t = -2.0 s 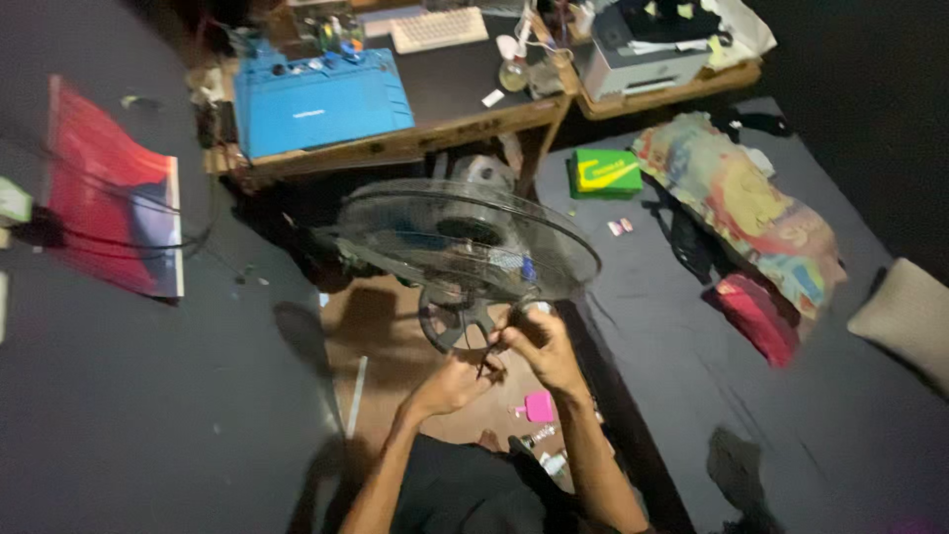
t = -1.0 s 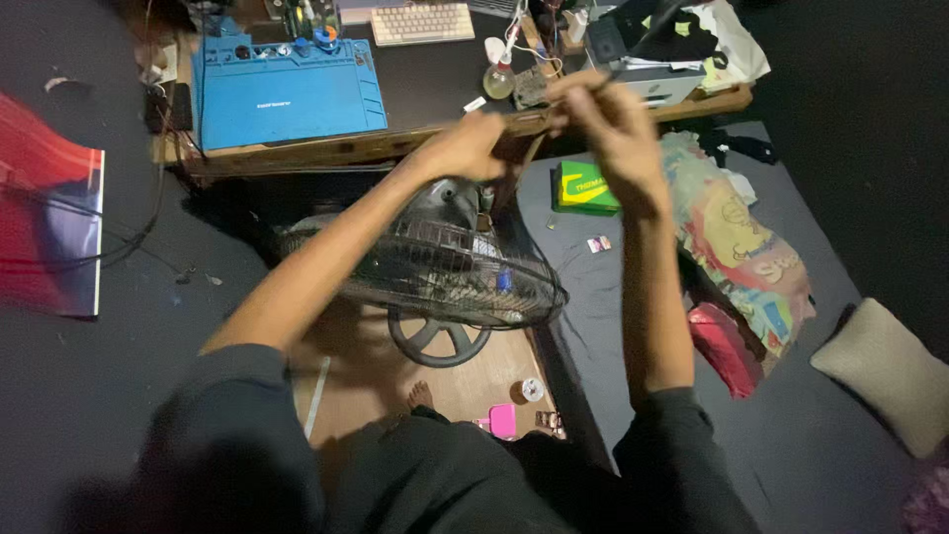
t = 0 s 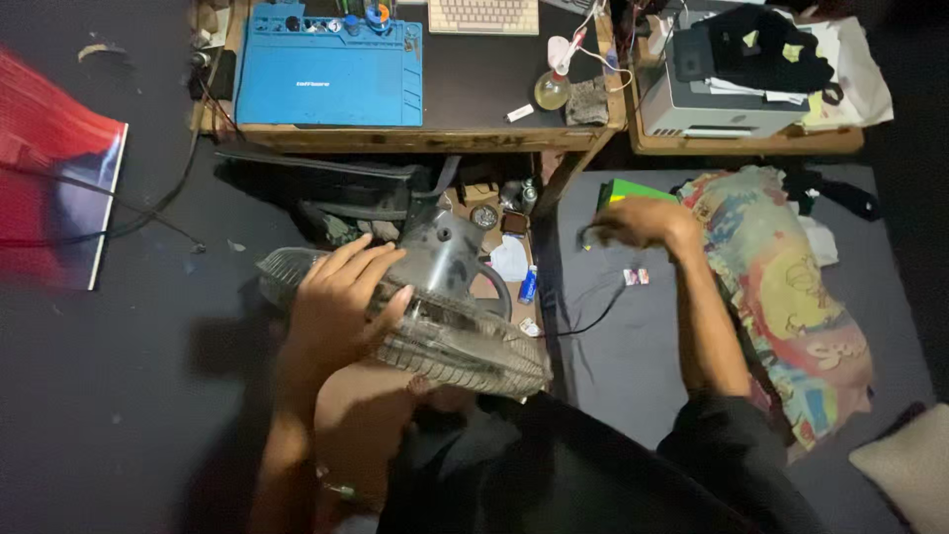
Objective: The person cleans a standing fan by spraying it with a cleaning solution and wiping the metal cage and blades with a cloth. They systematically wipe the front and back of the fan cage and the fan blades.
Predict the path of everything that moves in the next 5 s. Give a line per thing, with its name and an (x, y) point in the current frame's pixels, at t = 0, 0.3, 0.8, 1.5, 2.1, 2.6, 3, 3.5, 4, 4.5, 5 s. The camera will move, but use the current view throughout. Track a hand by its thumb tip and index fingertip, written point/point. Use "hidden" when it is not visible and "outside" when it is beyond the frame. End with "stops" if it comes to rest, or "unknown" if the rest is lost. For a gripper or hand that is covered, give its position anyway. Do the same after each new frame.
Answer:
black standing fan: (423, 297) (435, 296) (437, 291) (498, 186) (412, 271) stops
round wire front fan grille: (400, 349) (421, 344) (421, 341) hidden hidden hidden hidden (399, 306) stops
black power cord: (601, 314) (598, 297) (596, 283) (596, 283) hidden hidden hidden hidden hidden hidden hidden
clear spray bottle with red and white trigger: (553, 83) (553, 83) (553, 83) (550, 79) (540, 96) (555, 113) (545, 172) (566, 191) (574, 308) (375, 410) (373, 452)
grey patterned cloth: (587, 102) (587, 102) (587, 102) (587, 102) (580, 103) (596, 122) (613, 156) (647, 213) (643, 413) (465, 405) (442, 440)
left hand: (410, 293)/(397, 254) (437, 284)/(415, 234) (440, 292)/(422, 275) (587, 59)/(566, 44) (568, 66)/(561, 64) (593, 77)/(586, 78) (592, 135)/(583, 139) (620, 182)/(607, 163) (643, 470)/(671, 406) (313, 493)/(328, 469) (334, 528)/(348, 506)
right hand: (594, 236)/(602, 243) (460, 234)/(472, 245) (456, 239)/(451, 221) (538, 198)/(528, 190) (592, 109)/(609, 104) (621, 113)/(617, 106) (648, 147)/(643, 139) (679, 212)/(680, 194) (643, 463)/(660, 401) (480, 450)/(479, 416) (418, 469)/(441, 456)

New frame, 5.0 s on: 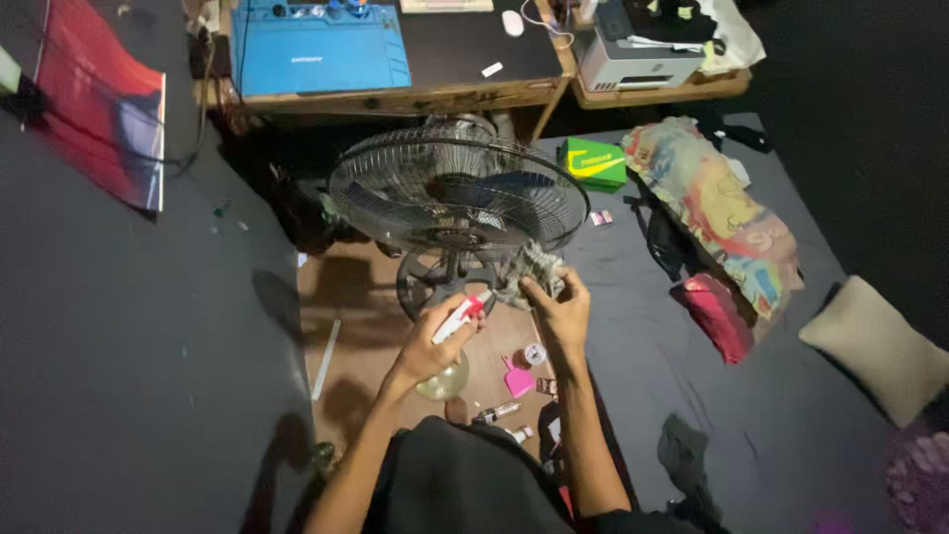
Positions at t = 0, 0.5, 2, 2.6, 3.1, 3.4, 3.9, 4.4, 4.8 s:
clear spray bottle with red and white trigger: (448, 350) (400, 361) (439, 299) (569, 219) (544, 198) (546, 197) (540, 193) (546, 183) (550, 187)
grey patterned cloth: (531, 274) (477, 301) (470, 297) (566, 189) (531, 164) (535, 165) (526, 159) (529, 155) (535, 157)
left hand: (474, 322)/(479, 309) (435, 336)/(436, 329) (457, 292)/(453, 273) (502, 153)/(496, 136) (512, 140)/(498, 137) (509, 137)/(500, 131) (493, 150)/(481, 115) (349, 154)/(345, 144) (360, 160)/(359, 164)
right hand: (526, 278)/(541, 266) (482, 306)/(491, 290) (474, 318)/(465, 294) (571, 211)/(567, 202) (552, 173)/(544, 182) (558, 172)/(549, 183) (553, 164)/(540, 179) (559, 156)/(550, 173) (572, 153)/(558, 169)

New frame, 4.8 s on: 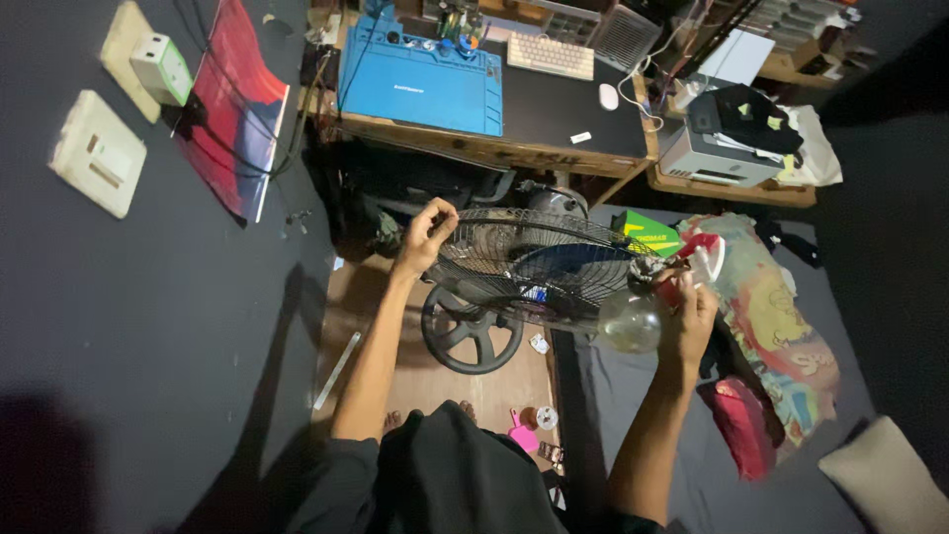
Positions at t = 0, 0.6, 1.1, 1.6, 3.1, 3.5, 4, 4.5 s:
black standing fan: (541, 245) (560, 247) (623, 256) (642, 264) (649, 268) (639, 267) (640, 276) (633, 281)
round wire front fan grille: (541, 279) (536, 274) (584, 282) (594, 289) (597, 290) (587, 289) (593, 297) (587, 303)
clear spray bottle with red and white trigger: (652, 301) (641, 315) (711, 373) (702, 338) (627, 347) (597, 355) (592, 353) (589, 355)
grey patterned cloth: (647, 270) (639, 285) (697, 356) hidden hidden hidden hidden hidden
left hand: (458, 220)/(454, 222) (556, 291)/(553, 256) (592, 291)/(599, 261) (596, 296)/(604, 271) (591, 292)/(607, 268) (585, 294)/(598, 269) (590, 299)/(603, 273) (591, 302)/(604, 276)
right hand: (686, 276)/(664, 284) (670, 293)/(652, 298) (724, 342)/(715, 344) (690, 319)/(693, 310) (633, 328)/(630, 325) (605, 330)/(600, 328) (603, 319)/(593, 323) (606, 319)/(591, 321)

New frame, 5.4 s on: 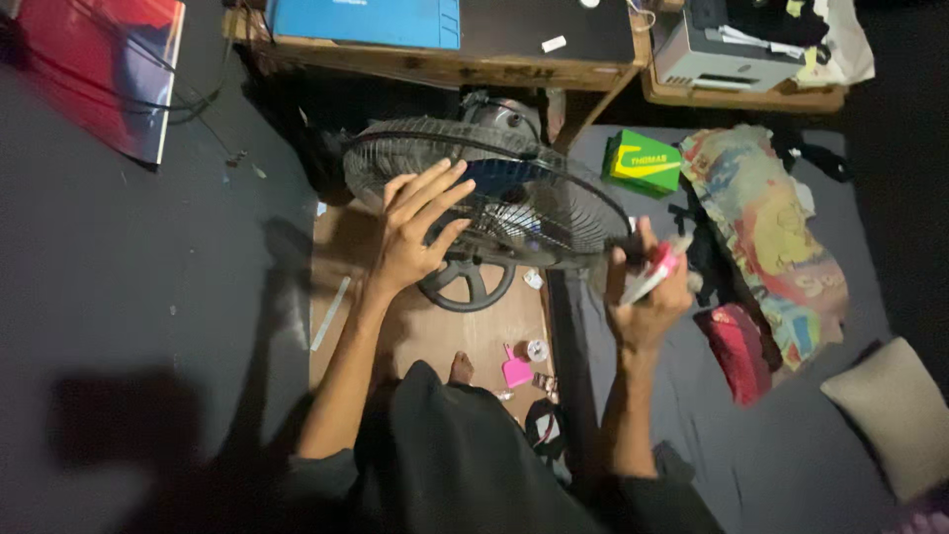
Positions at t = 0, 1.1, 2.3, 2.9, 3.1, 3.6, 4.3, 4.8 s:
black standing fan: (492, 166) (521, 177) (512, 179) (497, 181) stops
round wire front fan grille: (486, 208) (498, 202) (487, 213) (501, 243) (515, 250) (582, 288) (765, 375) outside
clear spray bottle with red and white trigger: (638, 277) (588, 209) (583, 250) (622, 316) (651, 339) (740, 384) (922, 501) outside
grey patterned cloth: hidden hidden hidden hidden hidden (752, 346) outside outside
left hand: (466, 220)/(470, 182) (415, 208)/(412, 215) (379, 210)/(365, 194) (368, 236)/(343, 212) (385, 245)/(361, 218) (445, 270)/(421, 248) (631, 345)/(595, 294) (880, 256)/(851, 192)
right hand: (617, 249)/(645, 224) (556, 203)/(594, 159) (557, 229)/(569, 230) (604, 276)/(648, 264) (646, 287)/(660, 300) (729, 342)/(748, 351) (926, 459)/outside outside

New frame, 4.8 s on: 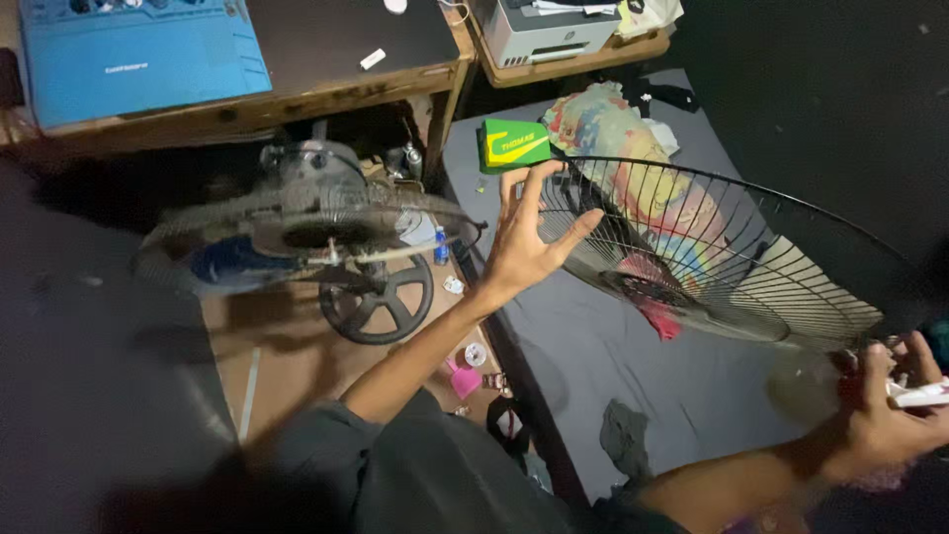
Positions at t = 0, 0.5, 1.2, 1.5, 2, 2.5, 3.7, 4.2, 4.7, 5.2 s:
round wire front fan grille: (712, 260) (595, 65) outside outside outside outside outside outside outside outside
clear spray bottle with red and white trigger: (853, 393) (742, 159) outside outside outside outside outside (445, 27) (425, 19) (412, 3)
grey patterned cloth: (867, 360) (754, 128) hidden hidden hidden hidden hidden hidden hidden hidden
left hand: (599, 221)/(562, 165) (496, 42)/outside outside outside outside outside outside/(262, 0) outside outside outside
right hand: (876, 352)/(916, 339) (754, 119)/(775, 105) outside outside outside outside outside (429, 5)/(433, 18) outside/(415, 6) outside

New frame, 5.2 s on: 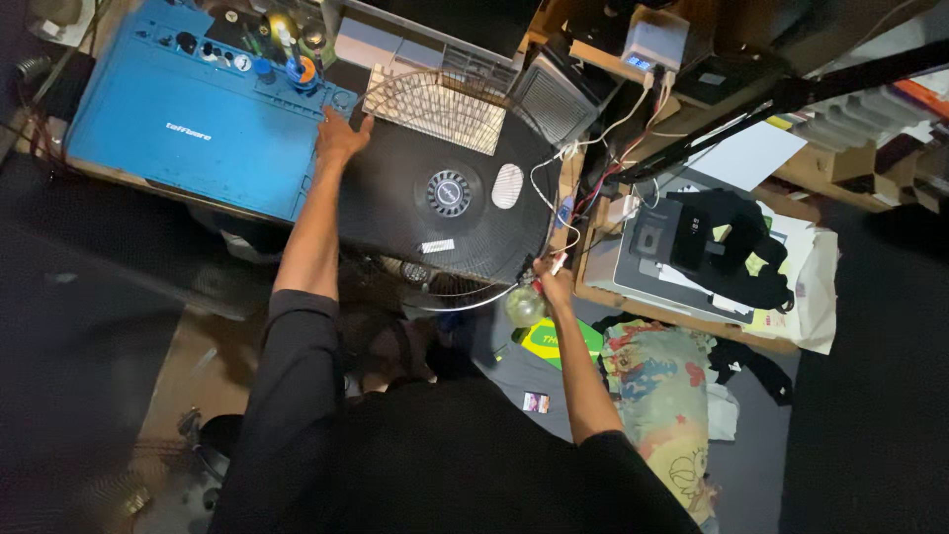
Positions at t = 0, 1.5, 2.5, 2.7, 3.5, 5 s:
round wire front fan grille: (445, 190) (453, 221) stops
clear spray bottle with red and white trigger: (531, 297) (509, 272) (440, 308) (442, 306) (428, 302) (416, 302)
grey patterned cloth: hidden (518, 300) (491, 268) (490, 272) (522, 243) (508, 301)
left hand: (371, 120)/(325, 107) (523, 315)/(510, 238) (464, 281)/(460, 275) (468, 287)/(464, 276) (442, 277)/(438, 270) (431, 271)/(425, 249)
right hand: (535, 258)/(535, 264) (498, 278)/(500, 257) (498, 261)/(497, 240) (495, 265)/(491, 249) (518, 251)/(530, 232) (524, 318)/(507, 297)

